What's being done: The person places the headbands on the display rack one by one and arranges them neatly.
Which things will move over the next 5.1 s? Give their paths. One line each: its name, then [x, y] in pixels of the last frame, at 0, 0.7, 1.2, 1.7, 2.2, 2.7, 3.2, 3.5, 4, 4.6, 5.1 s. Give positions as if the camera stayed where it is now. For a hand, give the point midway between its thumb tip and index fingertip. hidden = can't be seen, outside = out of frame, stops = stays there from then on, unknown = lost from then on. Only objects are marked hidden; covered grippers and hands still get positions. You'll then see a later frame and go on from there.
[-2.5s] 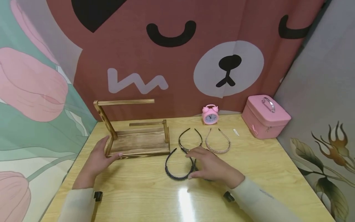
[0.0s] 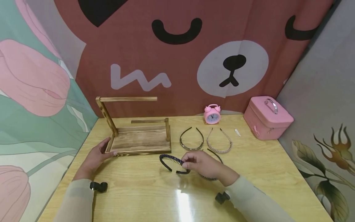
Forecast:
dark navy beaded headband: [172, 158] [183, 124] [180, 98] [174, 83] [164, 83] [148, 87] [129, 95] [124, 97] [121, 100] [117, 99] [113, 98]
right hand: [183, 167] [186, 137] [181, 112] [173, 92] [162, 91] [146, 94] [128, 102] [123, 103] [119, 105] [116, 105] [112, 104]

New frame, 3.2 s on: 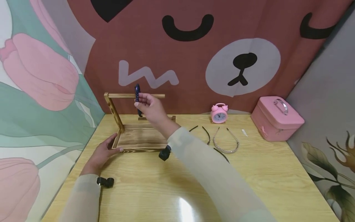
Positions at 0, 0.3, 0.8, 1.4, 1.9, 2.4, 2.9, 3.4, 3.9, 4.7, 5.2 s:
dark navy beaded headband: [137, 91] [132, 93] [129, 96] [125, 95] [121, 95] [119, 95] [114, 95] stops
blue rhinestone headband: [224, 155] [224, 155] [224, 155] [224, 155] [224, 155] [224, 155] [224, 155] [224, 155] [224, 155] [224, 155] [229, 172]
right hand: [136, 99] [131, 100] [127, 101] [124, 101] [120, 100] [118, 101] [113, 104] [125, 116] [179, 140] [222, 179] [227, 182]

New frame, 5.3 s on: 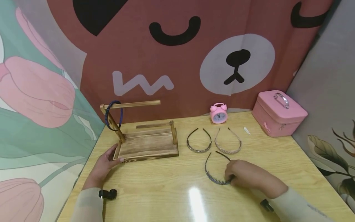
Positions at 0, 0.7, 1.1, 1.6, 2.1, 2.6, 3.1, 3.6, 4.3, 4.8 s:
blue rhinestone headband: [219, 182] [201, 163] [206, 136] [206, 125] [198, 109] [178, 89] [158, 90] [136, 96] [122, 105] [120, 106]
right hand: [232, 185] [212, 170] [209, 145] [209, 129] [204, 117] [180, 95] [158, 95] [136, 100] [120, 110] [118, 111]

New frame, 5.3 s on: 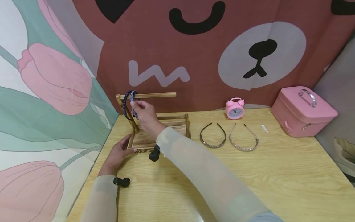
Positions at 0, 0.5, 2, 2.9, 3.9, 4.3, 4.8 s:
pale pink beaded headband: [245, 149] [245, 149] [244, 149] [241, 132] [239, 104] [222, 98] [209, 79]
right hand: [131, 103] [143, 104] [250, 148] [254, 141] [250, 115] [230, 108] [210, 88]

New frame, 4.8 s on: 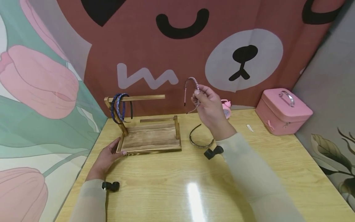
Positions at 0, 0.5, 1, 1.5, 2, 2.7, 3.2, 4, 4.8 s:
pale pink beaded headband: [195, 81] [170, 80] [148, 88] [134, 92] [131, 96] [126, 99] [124, 101] stops
black headband with silver rhinestones: [202, 146] [202, 146] [202, 146] [202, 146] [202, 146] [202, 146] [202, 146] [201, 147] [201, 123]
right hand: [197, 90] [171, 86] [148, 92] [133, 96] [130, 99] [124, 103] [136, 111] [208, 141] [210, 132]

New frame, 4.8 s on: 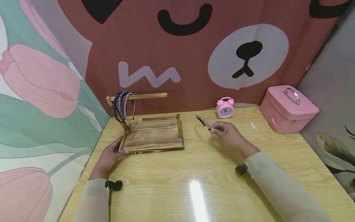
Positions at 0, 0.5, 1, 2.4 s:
black headband with silver rhinestones: [204, 121] [218, 103] [195, 79] [141, 80]
right hand: [213, 131] [219, 109] [195, 89] [143, 87]

